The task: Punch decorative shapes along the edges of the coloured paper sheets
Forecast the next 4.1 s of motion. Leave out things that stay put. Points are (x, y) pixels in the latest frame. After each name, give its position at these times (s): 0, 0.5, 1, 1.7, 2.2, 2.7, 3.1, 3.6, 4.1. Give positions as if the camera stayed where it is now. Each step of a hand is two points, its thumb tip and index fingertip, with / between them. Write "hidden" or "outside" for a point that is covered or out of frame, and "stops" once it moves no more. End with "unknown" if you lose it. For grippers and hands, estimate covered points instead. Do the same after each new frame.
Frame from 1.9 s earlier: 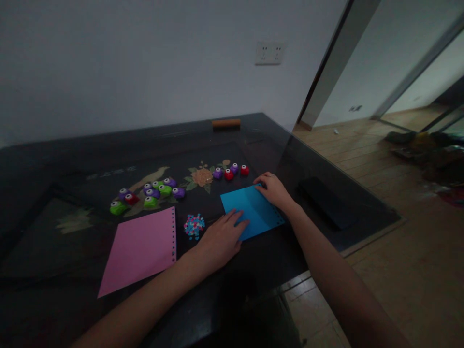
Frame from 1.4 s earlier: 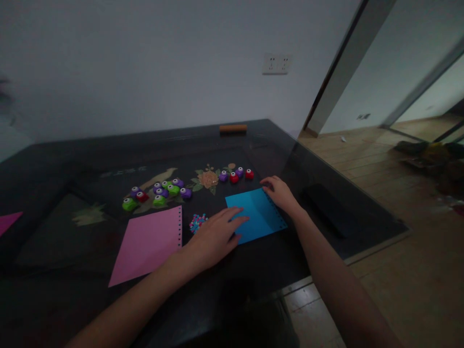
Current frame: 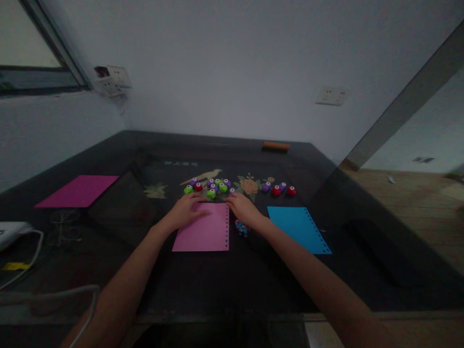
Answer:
light pink paper sheet: (204, 228) (204, 228) (204, 225) (209, 214) (221, 198) (223, 197) (200, 176) (181, 168) (184, 169)
left hand: (207, 209)/(207, 202) (207, 218)/(208, 201) (208, 217)/(208, 203) (202, 195)/(194, 179) (211, 208)/(212, 209) (219, 215)/(216, 223) (202, 195)/(202, 200) (193, 187)/(193, 186) (194, 187)/(195, 188)
right hand: (228, 202)/(224, 203) (219, 215)/(220, 203) (225, 208)/(223, 204) (226, 198)/(229, 203) (239, 182)/(241, 185) (240, 180)/(242, 184) (240, 181)/(239, 190) (211, 194)/(210, 189) (204, 192)/(207, 192)

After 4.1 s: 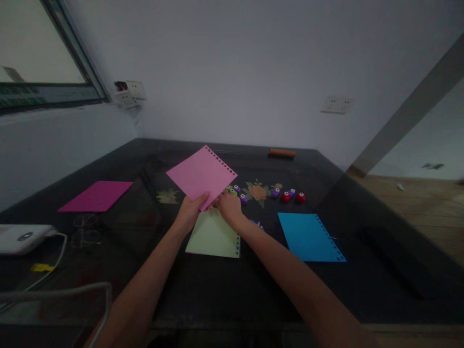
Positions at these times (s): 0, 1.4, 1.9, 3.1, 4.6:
light pink paper sheet: (202, 176) (235, 202) (234, 200) (233, 200) (238, 207)
left hand: (210, 194)/(210, 194) (246, 221)/(247, 231) (245, 221)/(246, 230) (245, 222)/(244, 237) (246, 228)/(242, 243)
right hand: (217, 198)/(219, 198) (272, 230)/(266, 223) (271, 228)/(267, 217) (275, 224)/(273, 215) (274, 225)/(273, 217)

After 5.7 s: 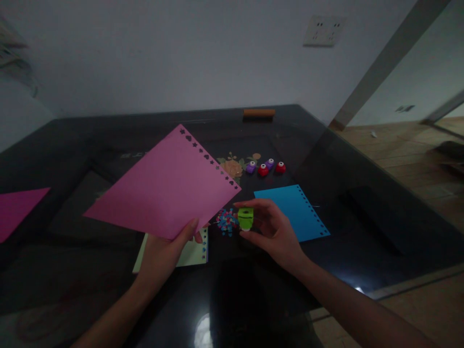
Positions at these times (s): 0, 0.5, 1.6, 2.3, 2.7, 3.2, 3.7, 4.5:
light pink paper sheet: (167, 187) (168, 186) (177, 193) (187, 200) (193, 197) (197, 197) stops
left hand: (198, 219)/(195, 241) (198, 221)/(195, 242) (203, 230)/(202, 250) (204, 234)/(205, 248) (207, 232)/(203, 252) (209, 231)/(201, 250) stops
right hand: (241, 235)/(245, 208) (244, 235)/(249, 205) (246, 232)/(249, 208) (247, 225)/(248, 209) (247, 220)/(246, 205) stops

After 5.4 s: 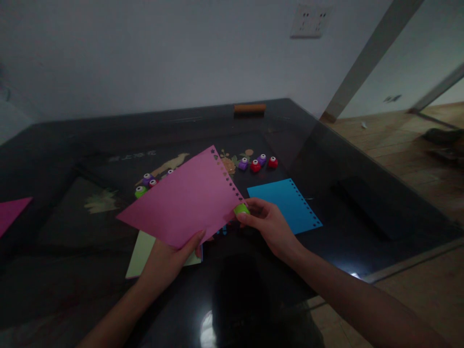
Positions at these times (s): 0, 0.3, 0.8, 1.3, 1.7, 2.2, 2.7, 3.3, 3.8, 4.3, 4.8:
light pink paper sheet: (190, 199) (190, 199) (190, 199) (190, 200) (191, 200) (180, 194) (168, 190) (167, 189) (161, 187) (162, 187) (166, 185)
green craft punch: (241, 211) (241, 211) (242, 211) (242, 210) (241, 210) (238, 207) (235, 209) (239, 205) (234, 227) (225, 219) (221, 228)
left hand: (202, 230)/(197, 248) (202, 231)/(196, 244) (202, 232)/(197, 246) (202, 232)/(196, 253) (202, 231)/(196, 253) (199, 228)/(194, 251) (193, 223)/(189, 247) (190, 222)/(187, 247) (185, 219)/(182, 242) stops
right hand: (235, 217)/(236, 207) (235, 216)/(236, 206) (236, 216)/(237, 207) (237, 214)/(238, 207) (236, 213)/(238, 208) (234, 214)/(233, 200) (232, 217)/(230, 200) (247, 193)/(231, 204) (236, 219)/(229, 226) (227, 215)/(219, 217) (223, 225)/(216, 223)

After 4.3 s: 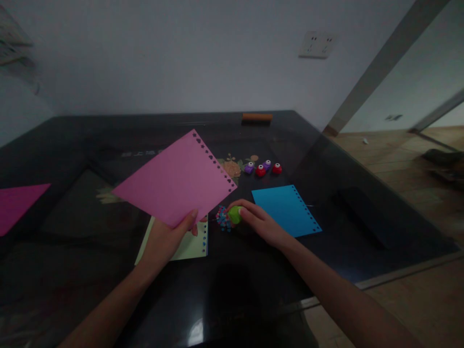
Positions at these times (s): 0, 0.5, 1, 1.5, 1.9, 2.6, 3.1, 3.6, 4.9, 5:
light pink paper sheet: (178, 182) (182, 180) (185, 179) (192, 183) (197, 187) (204, 189) (224, 206) (229, 205) (290, 210) (289, 211)
green craft punch: (234, 215) (230, 222) (243, 207) (284, 163) (273, 174) stops
left hand: (197, 212)/(193, 231) (197, 212)/(193, 231) (193, 208)/(187, 227) (199, 211)/(191, 230) (203, 211)/(195, 233) (207, 215)/(197, 238) (216, 227)/(213, 231) (204, 212)/(203, 208) (265, 232)/(273, 219) (265, 231)/(273, 219)
right hand: (236, 211)/(227, 214) (232, 220)/(224, 219) (239, 218)/(239, 202) (279, 166)/(279, 161) (272, 178)/(270, 171) (277, 171)/(273, 166) (247, 196)/(250, 198) (249, 193)/(252, 192) (303, 200)/(300, 195) (302, 200)/(300, 195)

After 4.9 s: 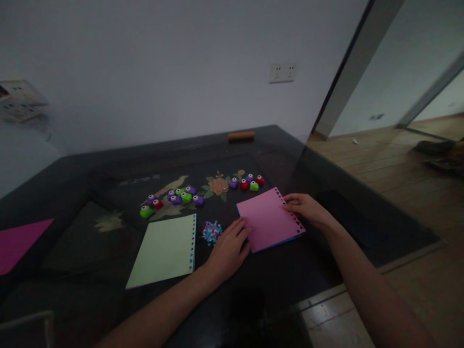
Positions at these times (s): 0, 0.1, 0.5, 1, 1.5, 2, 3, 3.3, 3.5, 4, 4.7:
left hand: (248, 243)/(255, 229) (248, 242)/(255, 229) (247, 239)/(254, 229) (249, 241)/(255, 230) (251, 247)/(255, 230) (252, 249)/(255, 229) (251, 250)/(255, 234) (247, 241)/(251, 228) (197, 221)/(201, 215) (158, 229)/(160, 218) (164, 239)/(160, 222)
right hand: (281, 207)/(280, 203) (281, 208)/(280, 203) (281, 209)/(279, 203) (283, 206)/(282, 201) (284, 208)/(284, 204) (284, 208)/(284, 204) (284, 208)/(282, 204) (285, 202)/(284, 201) (286, 197)/(286, 197) (227, 206)/(224, 206) (187, 232)/(192, 214)

